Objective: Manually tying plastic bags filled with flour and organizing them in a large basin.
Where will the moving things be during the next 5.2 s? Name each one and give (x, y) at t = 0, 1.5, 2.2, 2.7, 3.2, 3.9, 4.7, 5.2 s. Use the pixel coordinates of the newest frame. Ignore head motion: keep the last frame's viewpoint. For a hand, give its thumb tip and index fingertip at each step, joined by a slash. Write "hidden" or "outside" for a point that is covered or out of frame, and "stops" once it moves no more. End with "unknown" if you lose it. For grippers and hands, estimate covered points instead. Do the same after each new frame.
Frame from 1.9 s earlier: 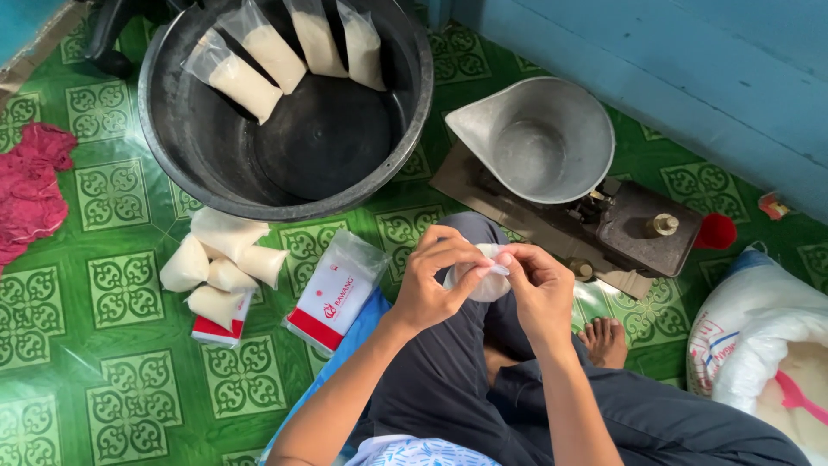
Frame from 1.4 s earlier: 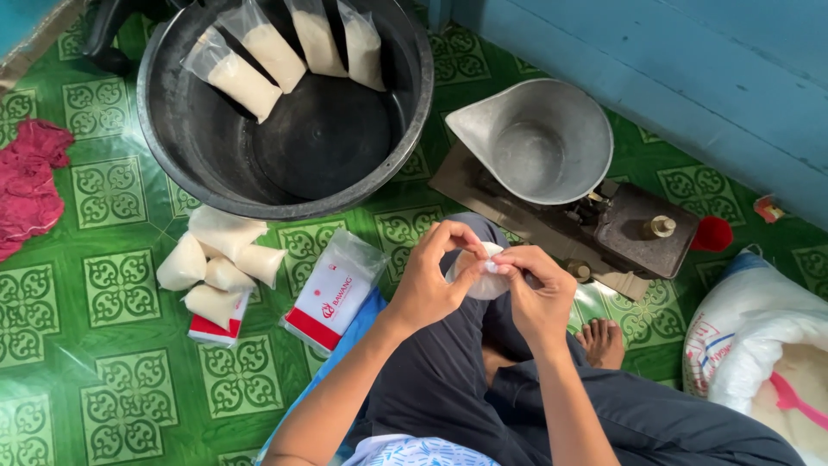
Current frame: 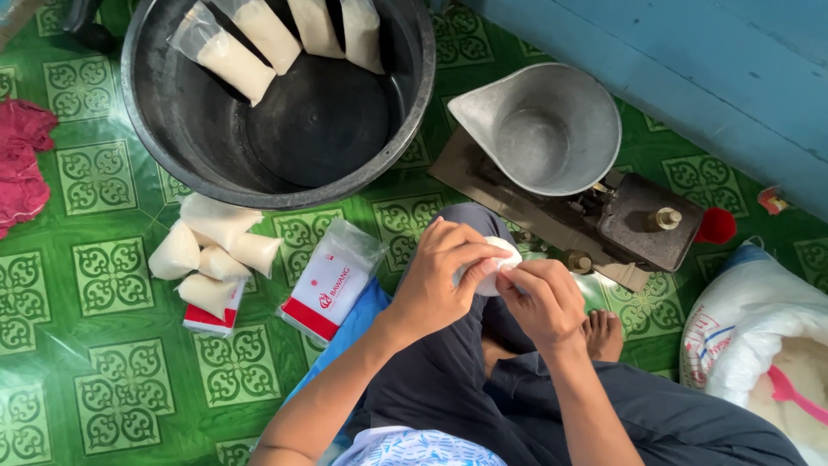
knotted plastic bag of flour: (493, 267) (487, 267) (489, 266) (487, 266) (493, 267) (499, 260) (535, 275) (549, 273)
left hand: (496, 260)/(506, 257) (488, 243)/(469, 247) (504, 249)/(484, 257) (498, 243)/(480, 249) (513, 302)/(471, 245) (520, 284)/(491, 231) (495, 228)/(522, 243) (556, 292)/(502, 228)
right hand: (506, 258)/(507, 268) (499, 279)/(507, 286) (499, 267)/(505, 277) (496, 269)/(501, 279) (533, 268)/(524, 258) (550, 281)/(537, 264) (513, 352)/(547, 287) (540, 323)/(532, 283)

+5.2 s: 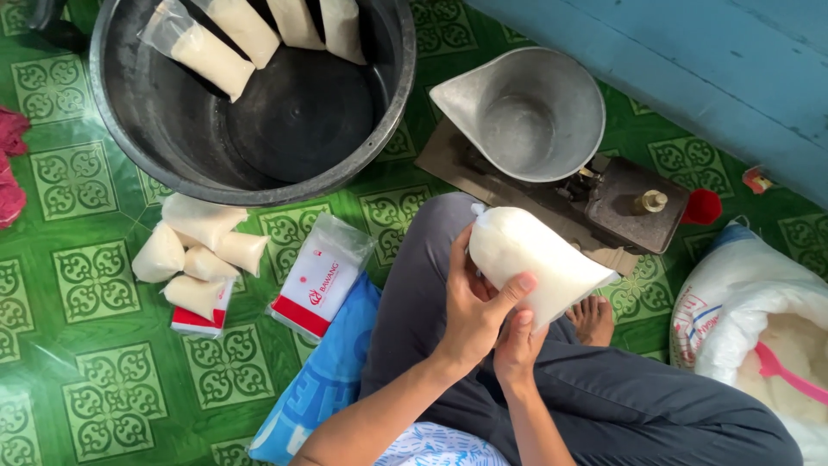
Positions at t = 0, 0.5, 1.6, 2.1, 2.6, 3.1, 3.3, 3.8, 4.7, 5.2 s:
knotted plastic bag of flour: (532, 263) (536, 265) (492, 252) (362, 295) (251, 315) (184, 279) (169, 263) (135, 273) (90, 259) (90, 259)
large black plastic basin: (252, 74) (252, 74) (252, 74) (252, 74) (252, 74) (252, 74) (252, 74) (252, 74) (252, 74) (173, 81)
left hand: (539, 282)/(482, 220) (551, 297)/(488, 221) (205, 324)/(185, 326) (202, 393)/(191, 420) (199, 388)/(188, 408) (208, 386)/(203, 402) (212, 384)/(205, 400) (211, 379)/(206, 396) unknown
right hand: (525, 313)/(516, 273) (533, 313)/(535, 276) (550, 260)/(512, 230) (387, 251)/(344, 248) (267, 269)/(256, 280) (172, 274)/(208, 258) (154, 273)/(195, 245) (145, 308)/(137, 251) (67, 257)/(51, 235) (148, 219)/(135, 181)

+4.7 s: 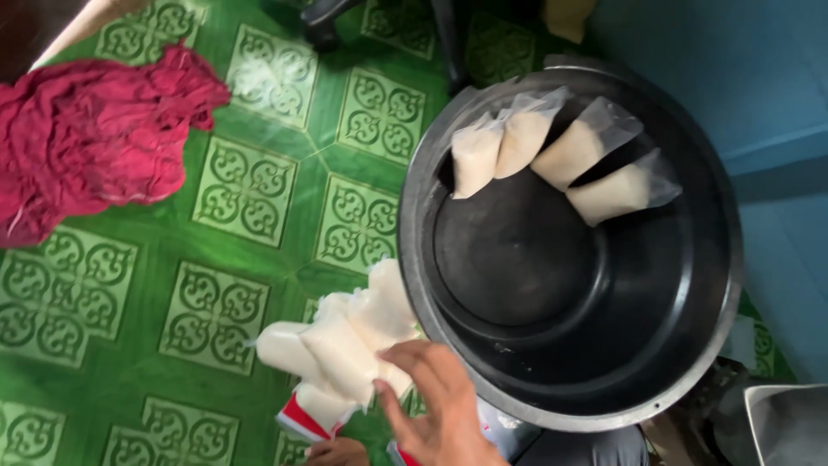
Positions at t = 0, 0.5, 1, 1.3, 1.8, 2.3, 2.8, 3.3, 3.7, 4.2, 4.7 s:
large black plastic basin: (569, 246) (581, 247) (582, 244) (572, 239) (571, 228) (573, 203) (580, 204) (584, 218) stops
tied plastic bag of flour: (391, 285) (391, 285) (391, 285) (391, 285) (391, 285) (391, 285) (391, 285) (391, 285) (391, 285) (418, 282) (358, 267)
right hand: (379, 390)/(382, 356) (427, 333)/(451, 294) (459, 365)/(466, 315) (478, 375)/(484, 325) (478, 373)/(475, 323) (501, 368)/(489, 320) (537, 394)/(519, 351) (509, 417)/(513, 354) (431, 320)/(444, 307) (421, 289)/(444, 295) (366, 293)/(387, 283)

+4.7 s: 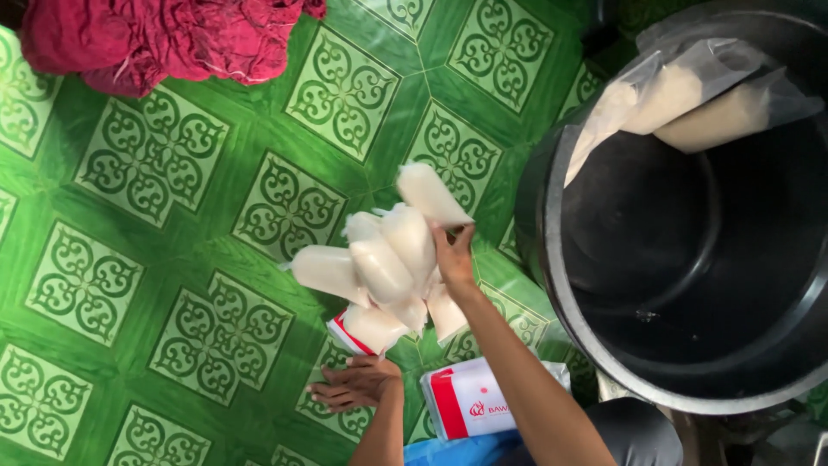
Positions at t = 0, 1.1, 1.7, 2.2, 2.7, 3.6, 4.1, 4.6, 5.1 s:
large black plastic basin: (699, 214) (720, 217) (726, 215) (722, 225) (721, 238) stops
open plastic bag of flour: (589, 140) (589, 140) (589, 140) (589, 140) (566, 256) (569, 257) (690, 315) outside outside
left hand: (347, 360)/(325, 371) (344, 359)/(318, 367) (340, 355)/(315, 364) (337, 357)/(314, 367) (336, 356)/(313, 365) (338, 352)/(313, 364) (331, 348)/(306, 363) (325, 344)/(299, 357) (320, 328)/(291, 340)
right hand: (436, 227)/(456, 222) (530, 254)/(563, 217) (568, 342)/(572, 285) (572, 389)/(579, 328) (576, 318)/(582, 323) (597, 289)/(601, 282) (734, 363)/(743, 356) outside outside

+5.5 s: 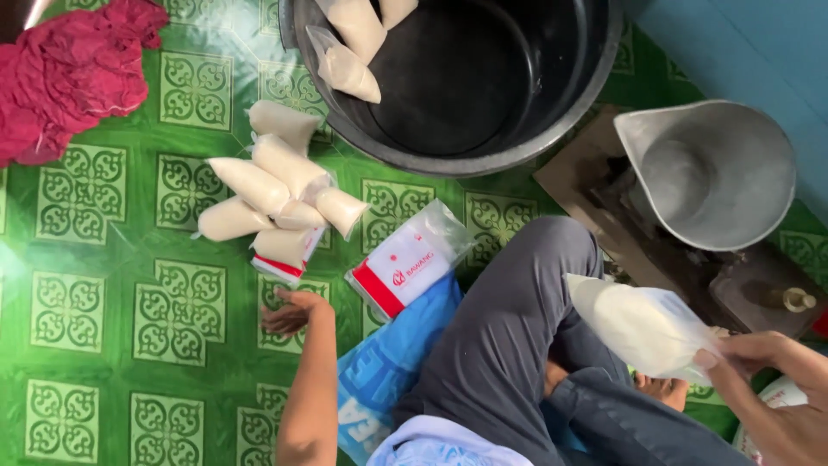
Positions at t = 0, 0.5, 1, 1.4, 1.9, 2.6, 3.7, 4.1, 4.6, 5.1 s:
open plastic bag of flour: (640, 328) (682, 447) outside outside outside outside outside outside outside outside
left hand: (274, 291)/(262, 307) (577, 439)/(605, 339) (650, 450)/(687, 396) outside/(674, 421) outside/(669, 464) outside outside/(764, 437) (729, 448)/(742, 405) outside/(744, 425) outside/(752, 450)
right hand: (710, 365)/(718, 354) (696, 427)/(687, 403) (736, 446)/(740, 430) outside/(775, 448) outside outside outside outside (776, 387)/(805, 403) (786, 405)/outside

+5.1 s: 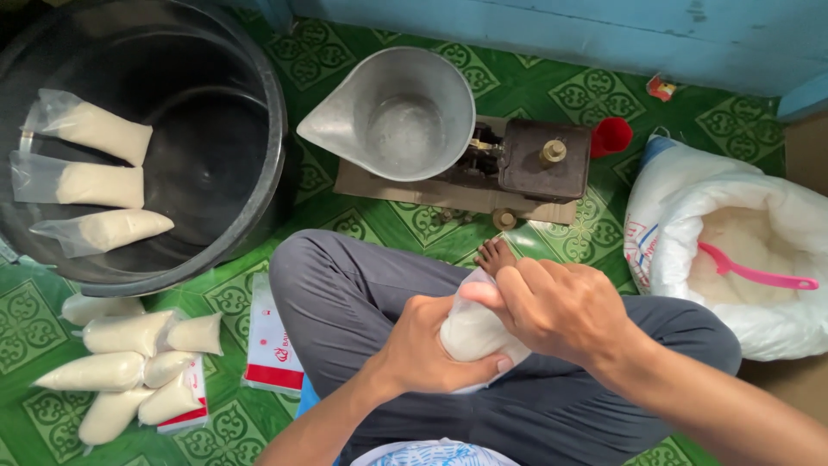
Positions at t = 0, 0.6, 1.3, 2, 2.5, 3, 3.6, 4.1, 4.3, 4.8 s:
open plastic bag of flour: (479, 326) (489, 362) (520, 296) (522, 214) (522, 230) (513, 252) (521, 250) (503, 248) (498, 248) (501, 261)
left hand: (494, 362)/(489, 324) (505, 398)/(499, 357) (520, 321)/(516, 278) (537, 243)/(516, 197) (510, 273)/(475, 158) (526, 286)/(529, 236) (546, 281)/(527, 218) (534, 270)/(509, 222) (541, 272)/(509, 234) (523, 294)/(516, 256)
right hand: (471, 278)/(519, 291) (505, 321)/(560, 315) (660, 315)/(600, 231) (448, 284)/(538, 236) (505, 292)/(503, 240) (517, 314)/(501, 250) (579, 277)/(571, 212) (534, 260)/(541, 207) (493, 247)/(528, 212) (510, 217)/(550, 237)

